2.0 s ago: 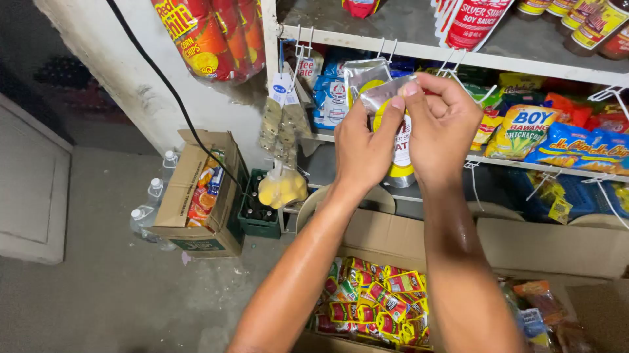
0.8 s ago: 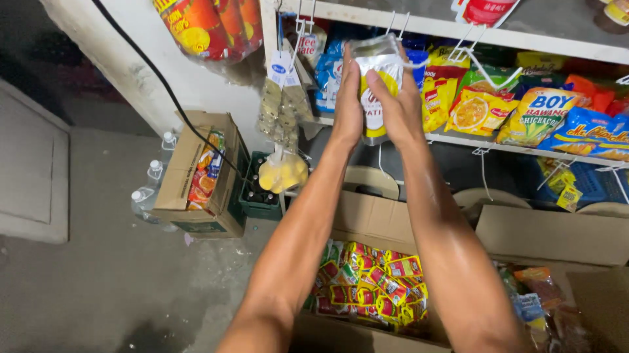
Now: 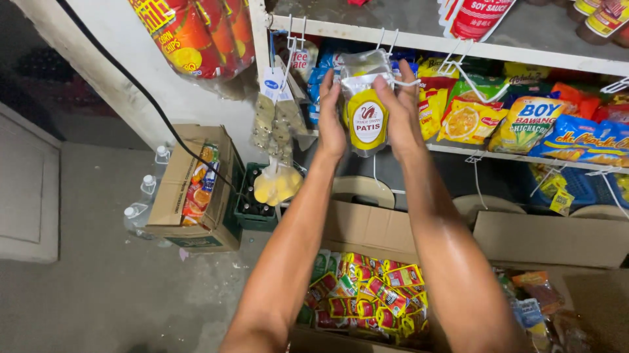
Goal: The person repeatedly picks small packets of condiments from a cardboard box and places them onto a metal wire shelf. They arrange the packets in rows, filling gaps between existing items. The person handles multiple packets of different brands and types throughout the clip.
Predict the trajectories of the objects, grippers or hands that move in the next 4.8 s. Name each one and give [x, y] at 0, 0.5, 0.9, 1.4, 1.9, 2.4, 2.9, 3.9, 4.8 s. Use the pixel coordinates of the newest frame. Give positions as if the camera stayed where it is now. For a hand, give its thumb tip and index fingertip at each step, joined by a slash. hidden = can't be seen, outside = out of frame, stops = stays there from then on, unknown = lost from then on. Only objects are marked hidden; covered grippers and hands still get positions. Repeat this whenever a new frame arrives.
silver and yellow patis pouch: [368, 113] [372, 116] [375, 113] [411, 124] stops
red and yellow Datu Puti pouch: hidden hidden hidden hidden hidden hidden hidden [386, 271] [421, 279]
left hand: [333, 87]/[335, 67] [348, 86]/[350, 59] [353, 75]/[351, 52] [351, 149]/[338, 143] [409, 263]/[414, 236] [369, 286]/[364, 297] [424, 329]/[423, 300] [380, 267]/[370, 253] [405, 277]/[401, 265]
right hand: [381, 80]/[397, 60] [374, 82]/[382, 65] [373, 90]/[388, 64] [388, 160]/[420, 147] [433, 233]/[386, 226] [438, 295]/[430, 313] [452, 301]/[411, 300] [386, 260]/[381, 263] [417, 293]/[420, 284]

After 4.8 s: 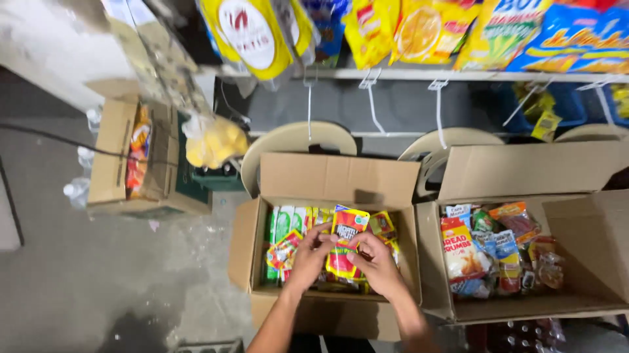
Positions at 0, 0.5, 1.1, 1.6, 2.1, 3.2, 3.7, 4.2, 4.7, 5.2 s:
red and yellow Datu Puti pouch: [346, 242] [368, 240] [528, 170] outside outside outside hidden hidden hidden hidden
left hand: [333, 240]/[331, 227] [363, 222]/[364, 205] [470, 155]/[468, 127] outside outside outside outside [550, 230]/[561, 163] [322, 261]/[317, 245] [358, 290]/[351, 268]
right hand: [348, 256]/[351, 246] [372, 236]/[391, 199] [455, 180]/[473, 155] outside outside outside outside [540, 137]/[445, 132] [394, 224]/[388, 225] [369, 286]/[377, 267]

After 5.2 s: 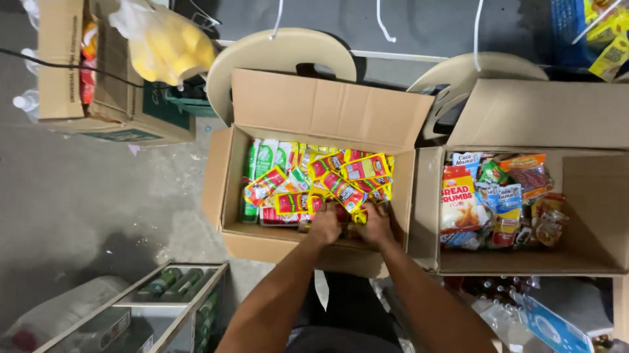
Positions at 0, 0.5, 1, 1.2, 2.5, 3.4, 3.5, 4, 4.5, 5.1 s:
red and yellow Datu Puti pouch: hidden [344, 223] [334, 211] [339, 194] hidden hidden hidden hidden hidden hidden
left hand: [339, 224]/[335, 202] [332, 214]/[331, 210] [329, 227]/[334, 199] [332, 202]/[334, 191] unknown
right hand: [351, 221]/[362, 203] [363, 222]/[374, 205] [337, 210]/[342, 197] [339, 203]/[341, 186] unknown

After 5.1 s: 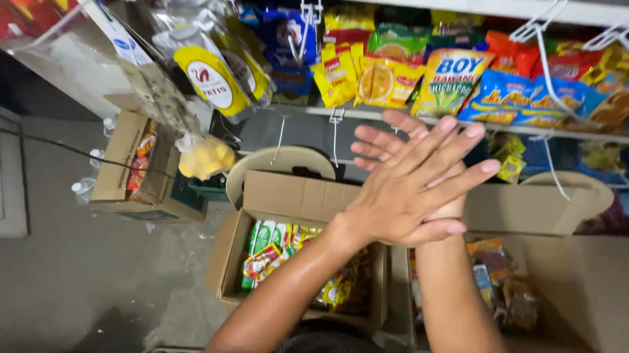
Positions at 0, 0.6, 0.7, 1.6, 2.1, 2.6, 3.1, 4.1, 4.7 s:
red and yellow Datu Puti pouch: hidden hidden hidden [315, 263] [309, 247] [332, 217] [391, 98] outside outside
left hand: [461, 219]/[483, 165] [309, 255]/[303, 231] [300, 266]/[296, 247] [308, 277]/[315, 253] [310, 249]/[315, 243] [324, 220]/[326, 199] [366, 130]/[359, 78] outside outside
right hand: [454, 131]/[390, 112] [345, 236]/[332, 229] [337, 246]/[331, 243] [318, 262]/[319, 258] [309, 238]/[312, 227] [333, 222]/[339, 205] [383, 121]/[399, 97] outside outside

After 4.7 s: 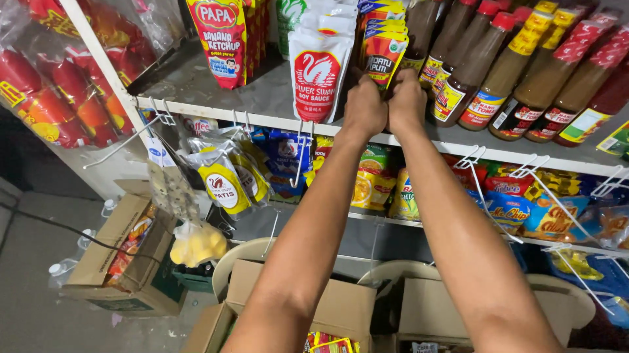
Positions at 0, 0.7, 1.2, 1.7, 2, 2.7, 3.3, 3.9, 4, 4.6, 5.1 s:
red and yellow Datu Puti pouch: [381, 64] hidden hidden hidden hidden hidden hidden [319, 88] stops
red and yellow Datu Puti pouch: hidden hidden hidden hidden outside outside [308, 321] [317, 274] [318, 267] [371, 88] [364, 74]
left hand: [379, 99]/[367, 83] [345, 258]/[352, 223] [304, 303]/[301, 278] outside/[284, 345] outside outside [306, 334]/[308, 318] [310, 299]/[309, 270] [311, 290]/[308, 260] [356, 138]/[331, 85] [356, 115]/[336, 72]

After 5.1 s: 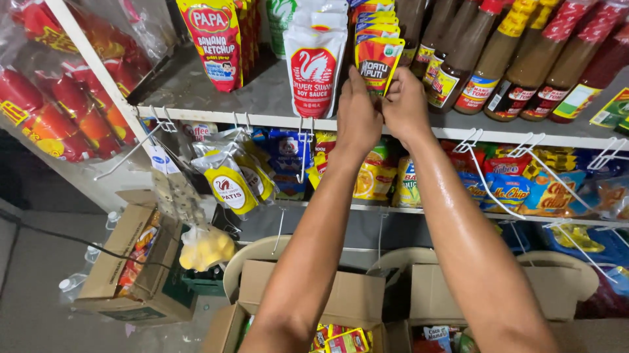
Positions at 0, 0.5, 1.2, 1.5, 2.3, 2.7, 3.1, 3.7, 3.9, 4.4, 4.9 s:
red and yellow Datu Puti pouch: hidden hidden hidden hidden hidden hidden hidden outside outside outside [335, 316]
left hand: [371, 106]/[349, 65] [372, 102]/[349, 70] [359, 112]/[340, 75] [390, 188]/[386, 154] [321, 303]/[326, 284] [334, 346]/[333, 319] outside outside outside outside [337, 329]/[339, 311]
right hand: [376, 96]/[379, 78] [376, 98]/[396, 70] [372, 102]/[401, 60] [401, 142]/[395, 137] [325, 341]/[328, 306] [369, 323]/[327, 327] outside outside outside outside [334, 316]/[332, 305]

